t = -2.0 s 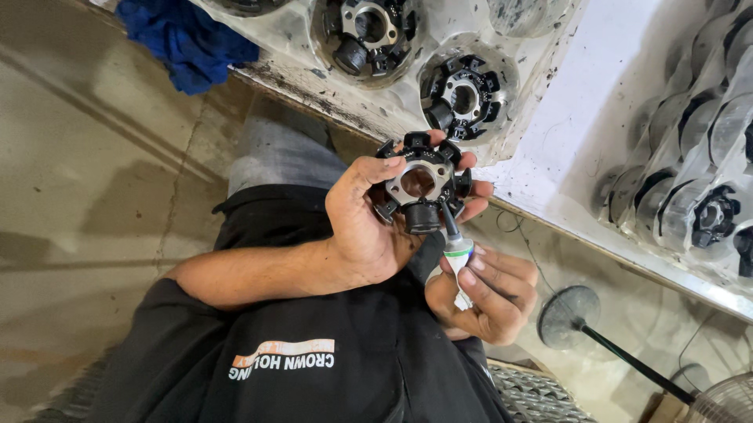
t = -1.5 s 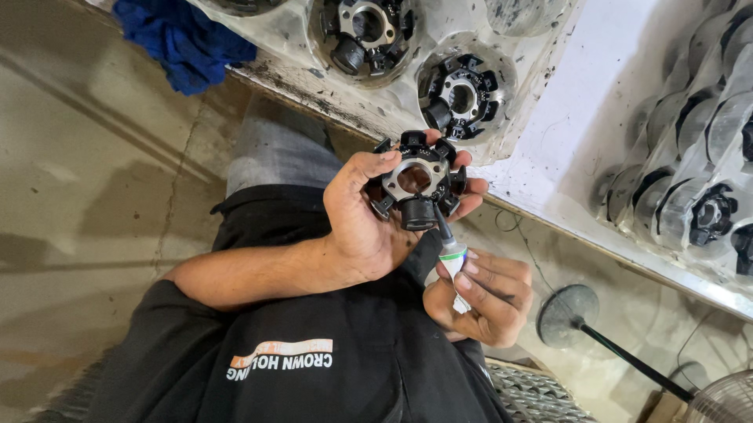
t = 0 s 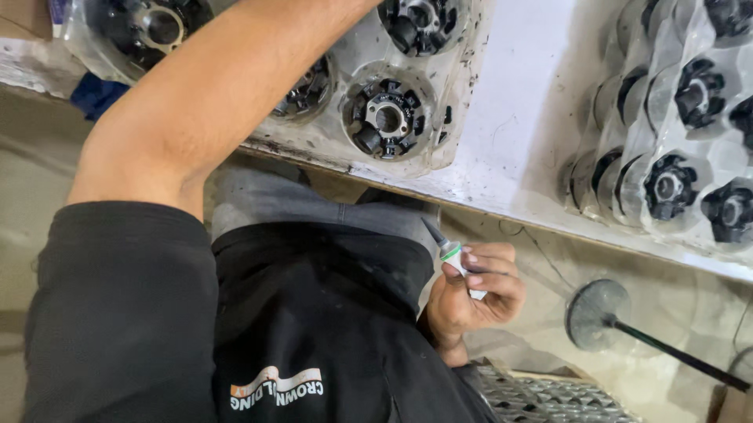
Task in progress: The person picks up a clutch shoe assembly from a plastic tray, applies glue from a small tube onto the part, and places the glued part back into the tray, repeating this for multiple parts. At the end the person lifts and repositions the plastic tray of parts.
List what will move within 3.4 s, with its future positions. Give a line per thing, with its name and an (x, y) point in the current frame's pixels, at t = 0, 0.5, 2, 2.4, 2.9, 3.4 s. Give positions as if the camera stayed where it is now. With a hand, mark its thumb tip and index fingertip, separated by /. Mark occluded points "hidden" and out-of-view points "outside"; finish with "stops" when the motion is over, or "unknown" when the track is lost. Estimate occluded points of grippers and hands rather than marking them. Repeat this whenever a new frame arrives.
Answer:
small white glue tube with nozzle: (453, 256) (465, 229) (413, 261) (412, 260) (429, 267) (439, 255)
black round part with metal hub: hidden outside (359, 199) (360, 196) (354, 185) (348, 182)
right hand: (447, 258)/(477, 281) (462, 234)/(495, 246) (402, 268)/(429, 288) (402, 271)/(432, 291) (438, 272)/(479, 302) (436, 261)/(475, 269)

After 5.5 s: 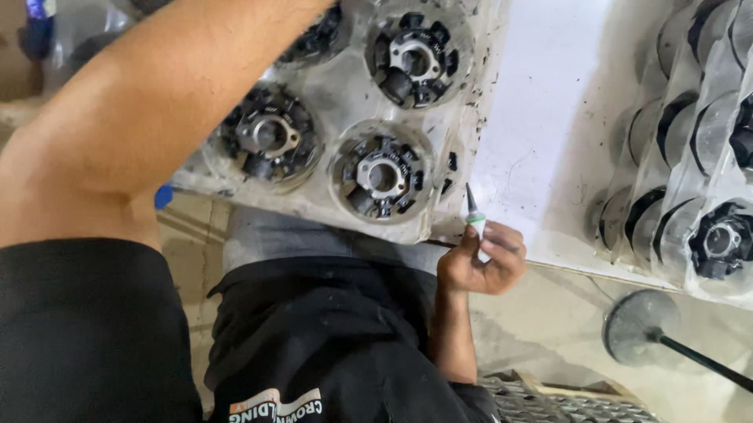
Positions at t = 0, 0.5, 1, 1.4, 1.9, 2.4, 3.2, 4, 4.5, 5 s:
small white glue tube with nozzle: (476, 223) (469, 222) (477, 224) (478, 219) (432, 298) (403, 313) (399, 316) (413, 326) (414, 330) (408, 341)
black round part with metal hub: hidden hidden hidden (370, 241) (322, 246) (334, 263) (331, 270) (337, 254) (345, 265) (346, 267)
right hand: (475, 222)/(490, 243) (462, 223)/(476, 243) (468, 224)/(482, 244) (477, 222)/(494, 241) (440, 288)/(466, 305) (404, 319)/(417, 336) (397, 324)/(412, 336) (415, 329)/(444, 354) (394, 327)/(427, 352) (392, 343)/(426, 366)

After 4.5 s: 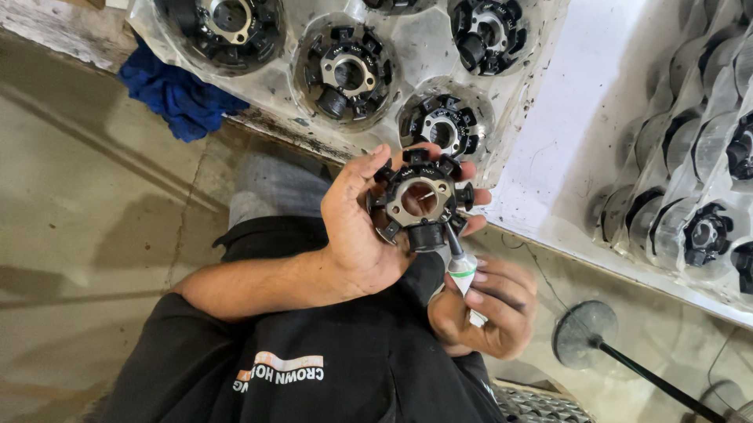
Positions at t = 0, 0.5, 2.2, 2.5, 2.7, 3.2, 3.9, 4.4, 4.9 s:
small white glue tube with nozzle: (462, 271) (458, 279) (507, 194) (510, 197) (510, 193) (516, 192) (344, 210) (314, 189) (289, 163)
blue cloth rag: (179, 94) (179, 94) (179, 94) (179, 94) (179, 94) (179, 94) (179, 94) (182, 78) (206, 83)
right hand: (441, 268)/(475, 290) (441, 281)/(475, 301) (506, 192)/(515, 213) (507, 193)/(515, 213) (504, 190)/(518, 209) (512, 187)/(528, 201) (344, 216)/(363, 214) (313, 196)/(329, 188) (293, 166)/(309, 154)

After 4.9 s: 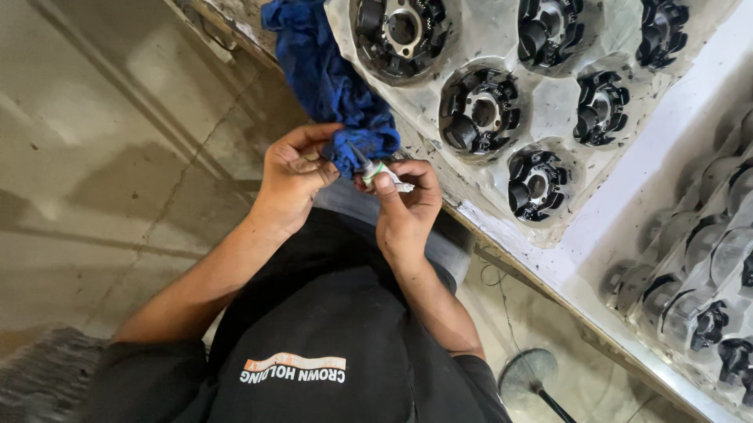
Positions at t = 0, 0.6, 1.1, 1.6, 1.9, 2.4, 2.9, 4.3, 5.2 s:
small white glue tube with nozzle: (376, 174) (363, 184) (356, 181) (356, 193) (359, 204) (365, 206) (354, 220) (358, 219) (363, 225)
blue cloth rag: (332, 82) (338, 101) (341, 103) (344, 108) (349, 121) (355, 125) (356, 136) (349, 127) (355, 137)
left hand: (348, 160)/(349, 118) (352, 166)/(352, 148) (350, 165)/(350, 149) (356, 164)/(355, 150) (367, 174)/(363, 158) (367, 182)/(363, 170) (358, 193)/(350, 183) (352, 199)/(351, 184) (349, 189)/(352, 180)
right hand: (381, 178)/(396, 171) (359, 182)/(368, 168) (362, 180)/(354, 171) (355, 203)/(350, 185) (347, 211)/(349, 204) (351, 214)/(346, 213) (362, 213)/(343, 219) (354, 234)/(344, 221) (370, 249)/(367, 244)

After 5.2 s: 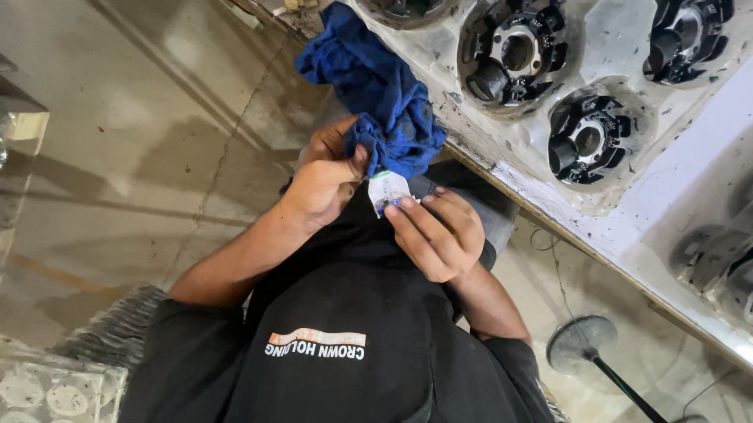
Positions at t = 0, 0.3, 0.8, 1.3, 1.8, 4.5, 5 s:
small white glue tube with nozzle: (387, 189) (387, 196) (400, 181) (410, 176) (413, 175) (531, 250) (537, 254)
blue cloth rag: (376, 94) (378, 97) (371, 91) (369, 94) (367, 89) (324, 10) (324, 10)
left hand: (372, 151)/(375, 142) (369, 165)/(373, 144) (389, 169)/(380, 153) (379, 161)/(382, 153) (385, 160)/(373, 146) unknown
right hand: (396, 215)/(390, 210) (398, 202)/(401, 193) (410, 179)/(434, 149) (410, 180)/(410, 160) (408, 184)/(430, 168) (526, 257)/(541, 258) (530, 258)/(547, 270)

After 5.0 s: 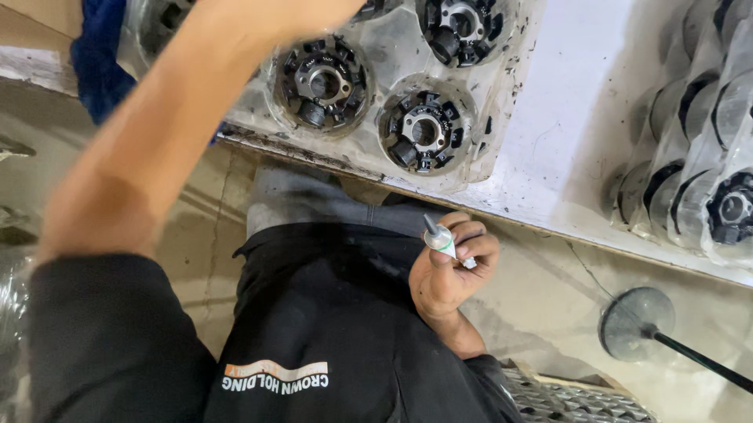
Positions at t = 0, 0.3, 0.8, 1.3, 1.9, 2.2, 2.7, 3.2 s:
small white glue tube with nozzle: (444, 242) (456, 251) (414, 266) (411, 259) (413, 262) (413, 264) (437, 269) (415, 271)
black round part with metal hub: hidden (347, 152) (345, 199) (351, 218) (354, 208) (353, 202) (353, 198) (361, 207)
right hand: (434, 248)/(461, 254) (445, 257)/(471, 262) (417, 261)/(434, 277) (416, 267)/(425, 273) (414, 273)/(424, 277) (420, 270)/(425, 274) (423, 267)/(451, 284) (412, 266)/(432, 287)

